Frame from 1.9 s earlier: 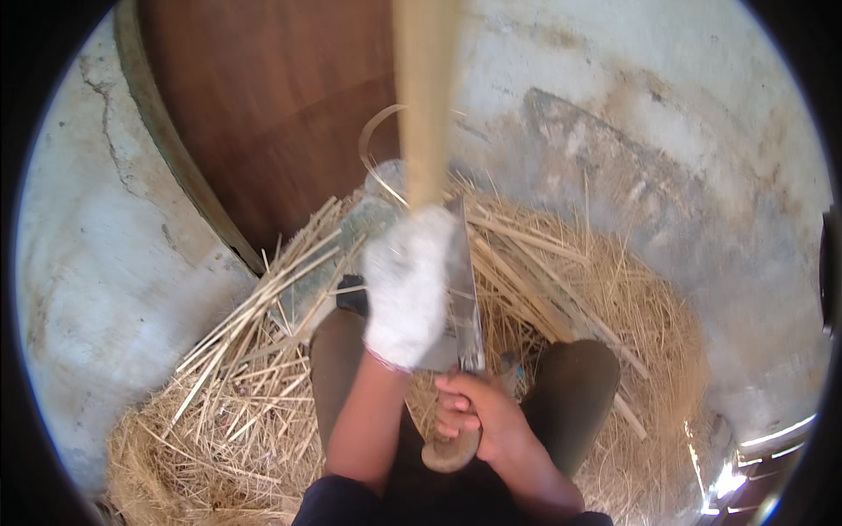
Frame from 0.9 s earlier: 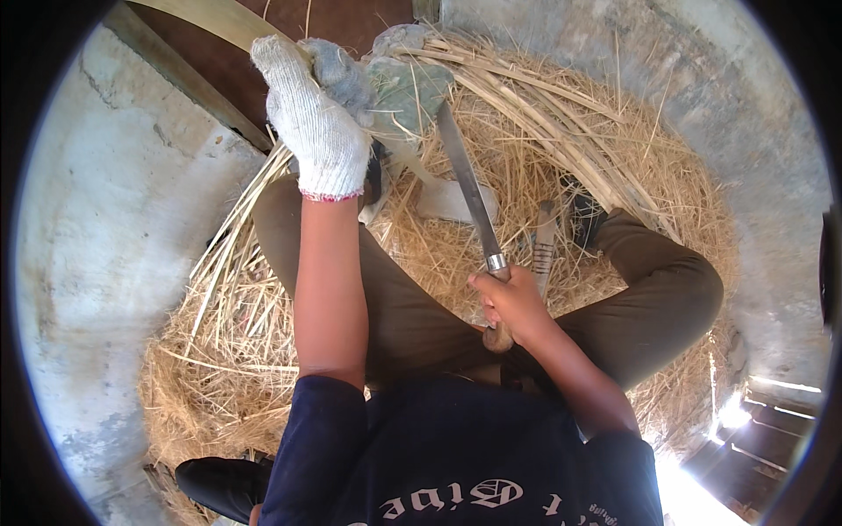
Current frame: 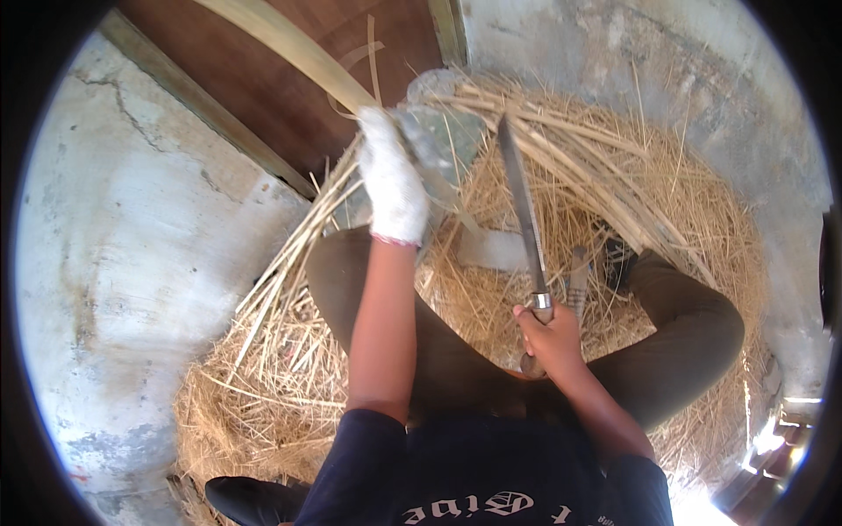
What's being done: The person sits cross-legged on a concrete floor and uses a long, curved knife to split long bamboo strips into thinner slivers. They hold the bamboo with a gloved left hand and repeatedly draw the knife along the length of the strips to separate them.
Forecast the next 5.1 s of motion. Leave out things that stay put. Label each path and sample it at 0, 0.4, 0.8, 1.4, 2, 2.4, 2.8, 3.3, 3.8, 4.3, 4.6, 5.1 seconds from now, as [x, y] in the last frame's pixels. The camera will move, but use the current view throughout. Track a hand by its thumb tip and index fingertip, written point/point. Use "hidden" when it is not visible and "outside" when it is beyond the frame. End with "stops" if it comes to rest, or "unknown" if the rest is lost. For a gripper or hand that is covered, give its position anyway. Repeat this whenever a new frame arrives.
long knife with curved wooden handle: [529, 243] [649, 28] [806, 168] [821, 271] [781, 224] [626, 162] [575, 196] [539, 257] [520, 254] [520, 242] [491, 252] [483, 253]
long flat bamboo strip: [382, 125] [564, 78] [706, 157] [684, 216] [578, 150] [332, 172] [350, 123] [365, 117] [374, 109] [363, 118] [368, 118] [371, 119]
left hand: [357, 111]/[413, 131] [547, 150]/[540, 168] [423, 187]/[370, 159] [479, 212]/[450, 214] [277, 159]/[303, 162] [51, 267]/[84, 224] [170, 67]/[314, 62] [269, 75]/[339, 69] [311, 57]/[355, 70] [294, 69]/[334, 74] [307, 70]/[347, 79] [298, 77]/[346, 79]
right hand: [516, 310]/[521, 321] [557, 99]/[553, 80] [752, 118]/[758, 137] [817, 228]/[816, 236] [758, 172]/[757, 168] [610, 201]/[611, 199] [553, 268]/[562, 287] [527, 315]/[533, 325] [516, 323]/[525, 333] [515, 314]/[525, 337] [502, 329]/[511, 346] [490, 328]/[500, 337]

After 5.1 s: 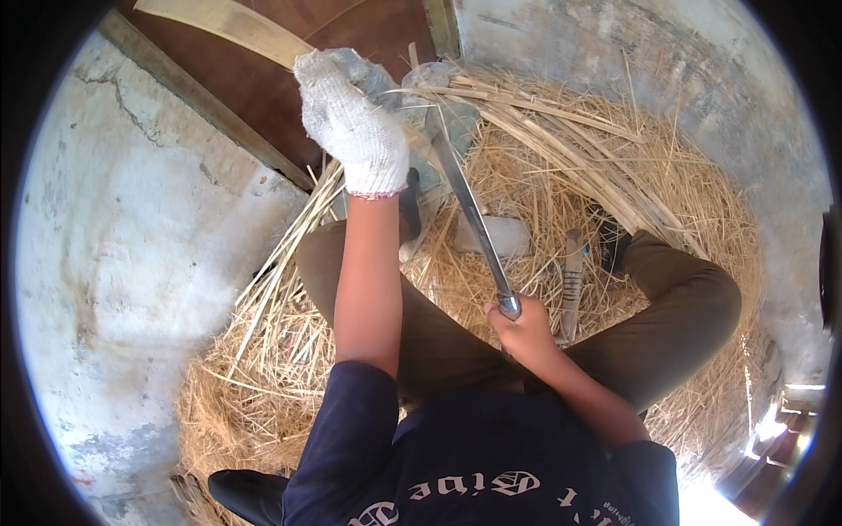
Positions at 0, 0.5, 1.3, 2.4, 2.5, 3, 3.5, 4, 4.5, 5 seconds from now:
long knife with curved wooden handle: [480, 234] [483, 238] [479, 245] [495, 226] [551, 204] [553, 205] [604, 220] [570, 217] [500, 259] [468, 241]
long flat bamboo strip: [368, 100] [371, 102] [369, 124] [362, 121] [362, 119] [354, 117] [352, 119] [335, 121] [338, 119] [342, 116]
left hand: [299, 62]/[345, 64] [304, 66]/[350, 66] [275, 93]/[318, 82] [264, 92]/[332, 80] [265, 91]/[333, 77] [247, 96]/[323, 85] [236, 95]/[314, 108] [226, 107]/[301, 117] [231, 110]/[315, 115] [229, 106]/[315, 114]
right hand: [488, 308]/[499, 318] [500, 306]/[509, 319] [498, 302]/[506, 312] [500, 304]/[507, 315] [511, 301]/[513, 308] [503, 300]/[511, 313] [518, 297]/[519, 309] [498, 303]/[511, 321] [485, 309]/[497, 320] [485, 311]/[494, 318]

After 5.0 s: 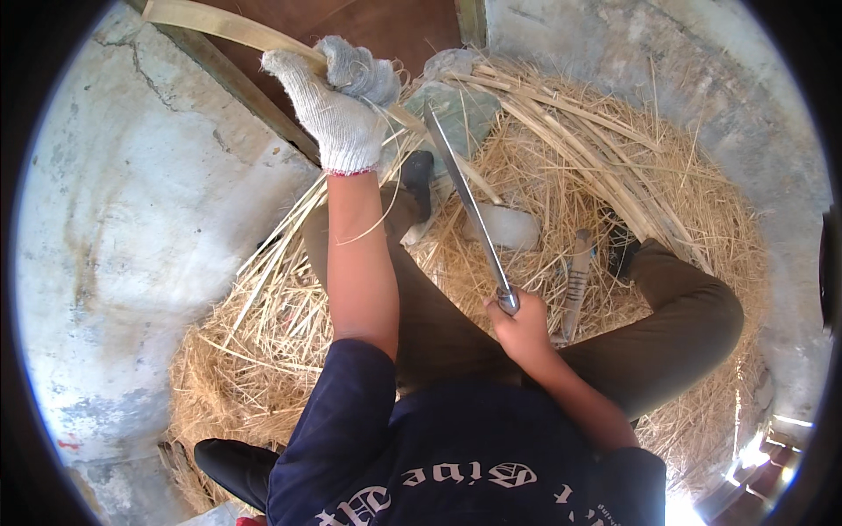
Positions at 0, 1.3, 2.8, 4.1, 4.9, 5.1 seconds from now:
long knife with curved wooden handle: [479, 229] [507, 221] [501, 211] [558, 204] [498, 212] [590, 187]
long flat bamboo strip: [366, 89] [361, 102] [412, 66] [389, 71] [382, 60] [383, 64]
left hand: [250, 69]/[337, 85] [287, 47]/[303, 48] [398, 22]/[396, 16] [337, 27]/[357, 32] [350, 22]/[365, 29] [343, 23]/[363, 27]
right hand: [490, 301]/[497, 309] [511, 298]/[519, 310] [516, 282]/[521, 291] [528, 287]/[536, 305] [514, 289]/[522, 300] [534, 280]/[542, 299]

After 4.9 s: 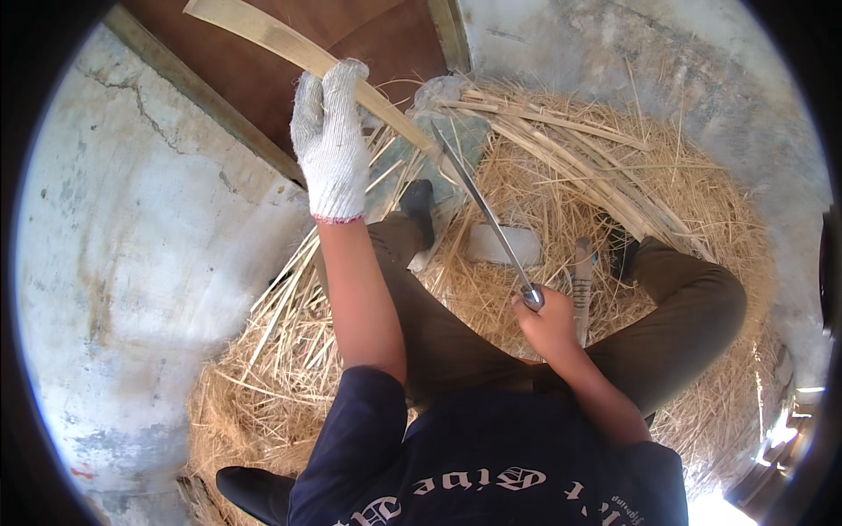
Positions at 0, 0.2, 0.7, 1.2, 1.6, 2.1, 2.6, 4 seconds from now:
long knife with curved wooden handle: [495, 229] [577, 194] [496, 226] [525, 229] [507, 224] [492, 231] [597, 198] [495, 227]
long flat bamboo strip: [371, 99] [372, 102] [388, 100] [394, 117] [408, 113] [387, 116] [394, 112] [373, 112]
left hand: [339, 67]/[353, 71] [333, 68]/[351, 69] [355, 61]/[364, 65] [350, 71]/[354, 74] [374, 58]/[377, 70] [340, 72]/[353, 76] [355, 67]/[367, 69] [328, 79]/[350, 78]
right hand: [518, 300]/[526, 310] [535, 288]/[544, 306] [509, 308]/[521, 319] [511, 293]/[520, 308] [512, 307]/[526, 322] [511, 303]/[524, 316] [530, 283]/[537, 299] [510, 307]/[525, 319]

